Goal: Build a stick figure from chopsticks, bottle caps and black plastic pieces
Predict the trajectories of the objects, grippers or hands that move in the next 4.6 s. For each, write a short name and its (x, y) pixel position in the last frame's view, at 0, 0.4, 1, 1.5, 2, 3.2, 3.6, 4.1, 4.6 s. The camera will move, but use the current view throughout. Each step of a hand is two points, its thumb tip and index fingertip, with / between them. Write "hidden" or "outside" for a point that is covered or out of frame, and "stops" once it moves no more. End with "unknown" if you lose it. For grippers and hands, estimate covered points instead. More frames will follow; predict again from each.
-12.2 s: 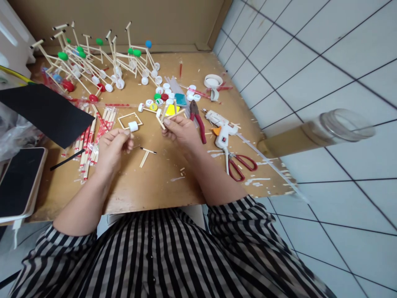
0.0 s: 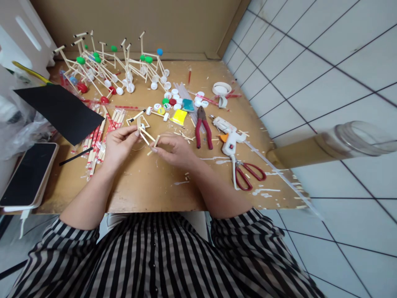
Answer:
T-shaped chopstick piece with black tips: (138, 119) (138, 119) (138, 119) (138, 119) (151, 130) (156, 150) stops
branched chopstick frame: (150, 140) (150, 140) (150, 140) (150, 140) (169, 143) (188, 141) (181, 144) (169, 152) (156, 134)
left hand: (144, 131)/(140, 127) (145, 131)/(141, 127) (144, 130)/(141, 127) (144, 131)/(141, 127) (155, 141)/(153, 138) (148, 147)/(147, 151) (150, 146)/(152, 146) (165, 160)/(163, 153) (159, 144)/(152, 142)
right hand: (150, 146)/(151, 151) (150, 146)/(151, 151) (149, 147)/(150, 151) (149, 146)/(150, 151) (168, 151)/(168, 152) (187, 144)/(186, 147) (181, 148)/(177, 149) (170, 158)/(166, 158) (168, 148)/(165, 150)

